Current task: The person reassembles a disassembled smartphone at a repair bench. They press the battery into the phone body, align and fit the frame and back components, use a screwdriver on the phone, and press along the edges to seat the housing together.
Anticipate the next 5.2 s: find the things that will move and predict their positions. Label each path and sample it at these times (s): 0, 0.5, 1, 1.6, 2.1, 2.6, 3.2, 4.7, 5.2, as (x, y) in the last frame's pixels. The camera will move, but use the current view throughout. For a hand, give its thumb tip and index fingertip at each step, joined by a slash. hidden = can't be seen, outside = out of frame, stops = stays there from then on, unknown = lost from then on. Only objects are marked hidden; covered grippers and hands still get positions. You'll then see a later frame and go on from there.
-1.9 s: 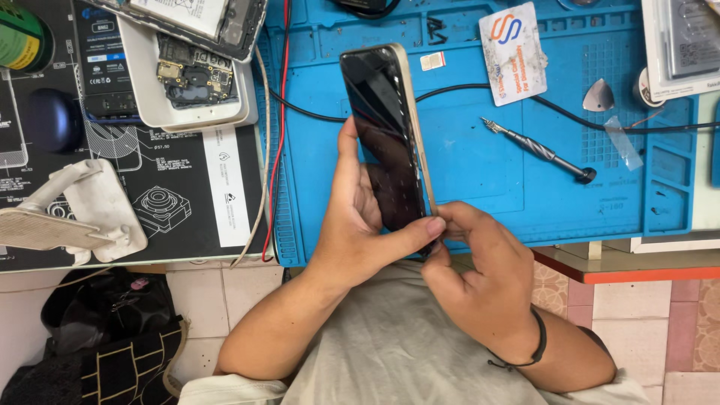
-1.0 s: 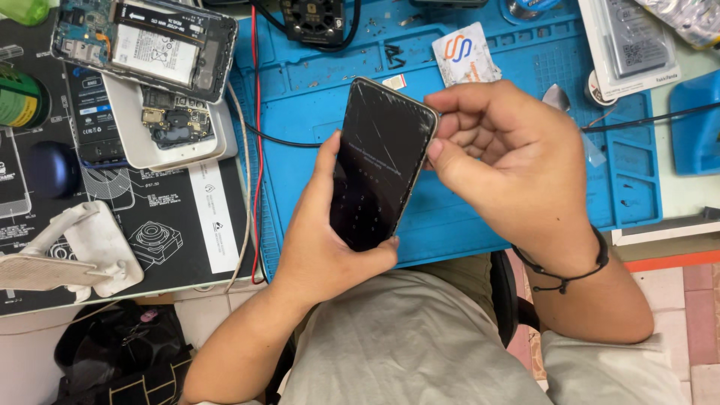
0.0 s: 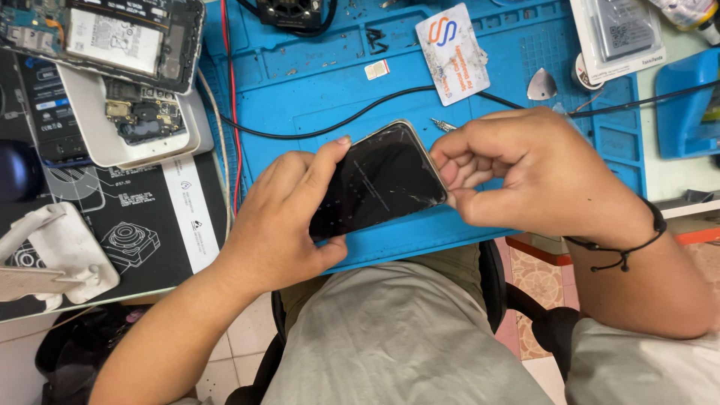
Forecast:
smartphone body with cracked screen and white battery: (375, 182) (379, 194) (396, 209) (382, 220) (371, 215) (358, 184) (368, 194) (349, 223) (355, 229)
white phone housing frame: (381, 157) (386, 159) (401, 196) (387, 213) (378, 197) hidden hidden (349, 220) (356, 227)
left hand: (336, 237)/(341, 138) (328, 234)/(364, 154) (349, 201)/(397, 184) (339, 208)/(391, 203) (325, 220)/(372, 189) (338, 249)/(328, 143) (340, 251)/(340, 152) (337, 262)/(331, 220) (382, 325)/(311, 235)
right hand: (466, 196)/(443, 167) (458, 204)/(431, 147) (472, 217)/(442, 189) (452, 236)/(412, 216) (441, 216)/(410, 184) (436, 196)/(423, 167) (445, 202)/(422, 173) (369, 228)/(362, 196) (380, 232)/(382, 198)

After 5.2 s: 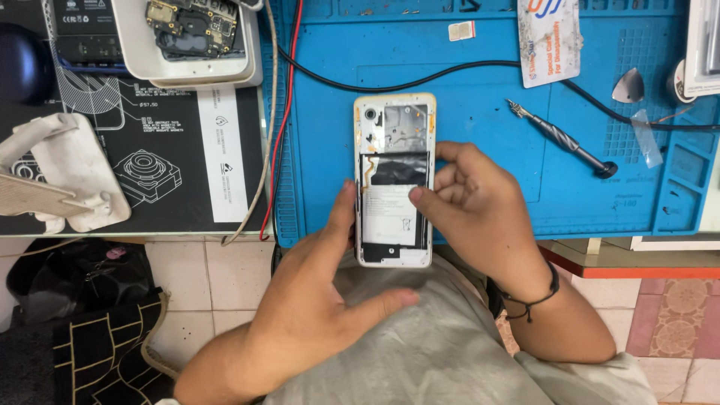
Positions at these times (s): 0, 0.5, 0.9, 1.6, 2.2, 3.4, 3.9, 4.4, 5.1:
smartphone body with cracked screen and white battery: (394, 182) (406, 158) stops
white phone housing frame: (394, 180) (404, 156) (377, 147) (366, 146) (373, 145) (243, 139) (159, 156) (126, 169) (162, 165)
silver precision screwdriver: (561, 138) (561, 138) (561, 138) (561, 138) (561, 138) (372, 149) (571, 134) (559, 128) (537, 127)
left hand: (414, 298)/(341, 178) (403, 253)/(378, 175) (414, 241)/(331, 137) (389, 240)/(335, 145) (398, 253)/(344, 146) (263, 254)/(231, 136) (180, 240)/(156, 155) (150, 238)/(68, 158) (234, 215)/(146, 176)
right hand: (415, 192)/(423, 153) (430, 165)/(446, 126) (419, 161)/(410, 127) (391, 132)/(394, 114) (388, 121)/(392, 101) (410, 166)/(410, 147) (585, 158)/(610, 159) (584, 152)/(602, 149) (451, 212)/(475, 176)

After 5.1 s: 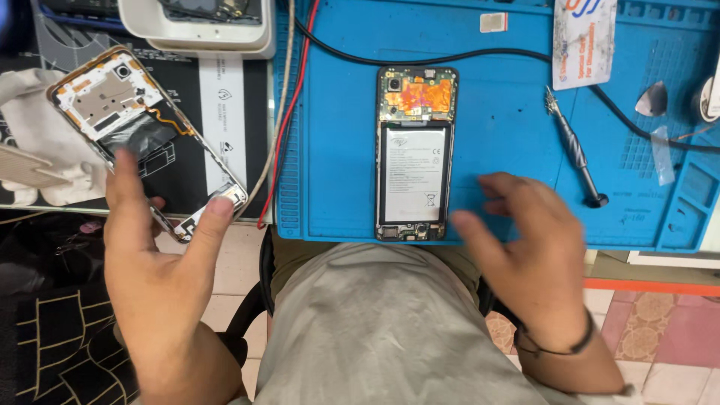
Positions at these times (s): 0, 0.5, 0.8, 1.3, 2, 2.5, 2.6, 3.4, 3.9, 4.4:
smartphone body with cracked screen and white battery: (414, 154) (414, 154) (417, 152) (437, 161) (335, 114) (413, 139) (432, 148) (460, 159) (469, 164) (471, 159)
left hand: (226, 205)/(127, 155) (337, 251)/(291, 200) (401, 228)/(343, 146) (408, 212)/(365, 134) (328, 140)/(328, 97) (401, 183)/(419, 131) (409, 195)/(431, 136) (428, 225)/(445, 143) (432, 233)/(452, 148) (429, 235)/(450, 149)
right hand: (457, 217)/(486, 181) (437, 223)/(468, 164) (460, 219)/(473, 157) (461, 218)/(460, 172) (564, 118)/(575, 106) (478, 169)/(496, 148) (458, 156)/(480, 130) (471, 163)/(495, 141) (479, 167)/(506, 147) (477, 169)/(511, 154)

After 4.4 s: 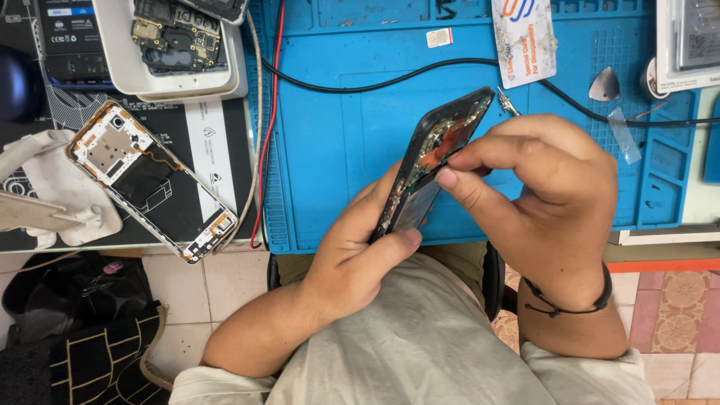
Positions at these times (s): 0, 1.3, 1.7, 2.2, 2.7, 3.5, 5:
smartphone body with cracked screen and white battery: (428, 166) (411, 193) (419, 201) (431, 204) (425, 207) (318, 146) (343, 142)
metal triangular pry pick: (604, 85) (604, 85) (604, 85) (604, 85) (604, 85) (604, 85) (400, 164)
left hand: (411, 238)/(420, 158) (383, 249)/(410, 193) (387, 258)/(414, 200) (396, 263)/(429, 204) (392, 259)/(419, 213) (368, 194)/(332, 139) (325, 175)/(355, 135)
right hand: (441, 174)/(465, 158) (438, 210)/(455, 173) (435, 217)/(460, 195) (452, 224)/(469, 227) (424, 219)/(449, 203) (611, 174)/(618, 183) (405, 170)/(418, 150)

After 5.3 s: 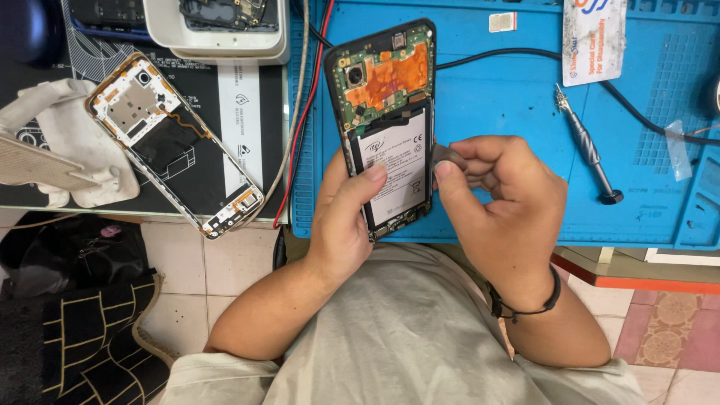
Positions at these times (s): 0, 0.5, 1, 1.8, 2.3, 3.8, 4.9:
smartphone body with cracked screen and white battery: (386, 130) (389, 137) (396, 135) (449, 170) (473, 180) (376, 155) (345, 150)
metal triangular pry pick: (447, 159) (449, 170) (465, 168) hidden hidden (489, 175) (489, 175)
left hand: (373, 172)/(392, 132) (405, 178)/(402, 144) (405, 170)/(407, 136) (431, 244)/(441, 134) (443, 255)/(472, 149) (365, 191)/(395, 126) (347, 184)/(362, 116)
right hand: (445, 164)/(462, 153) (451, 180)/(462, 166) (466, 175)/(478, 167) (463, 158)/(476, 135) (476, 178)/(496, 176) unknown

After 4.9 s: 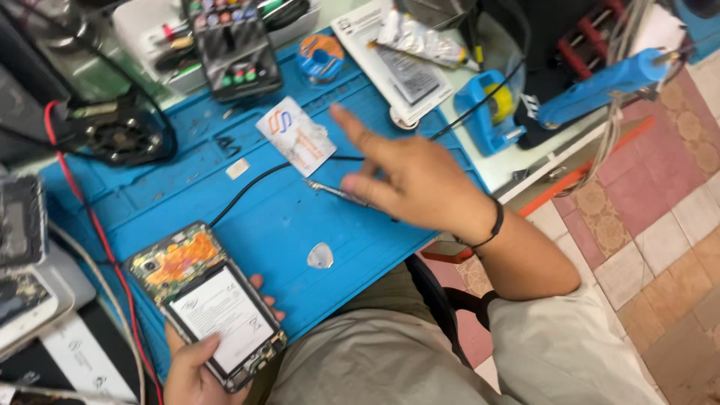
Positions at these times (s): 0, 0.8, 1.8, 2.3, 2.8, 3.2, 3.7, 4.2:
smartphone body with cracked screen and white battery: (207, 306) (200, 302) (251, 290) (253, 292) (252, 295) (249, 292) stops
black smartphone with lit app icons: (234, 45) (234, 45) (245, 2) outside outside outside stops
left hand: (219, 334)/(212, 268) (213, 328)/(210, 264) (251, 322)/(248, 259) (252, 325)/(248, 257) (253, 326)/(247, 258) (252, 322)/(247, 260) stops
right hand: (352, 187)/(343, 129) (256, 159)/(257, 109) (276, 71)/outside outside outside (275, 28)/(261, 34) (289, 43)/(277, 28) (294, 45)/(274, 23)

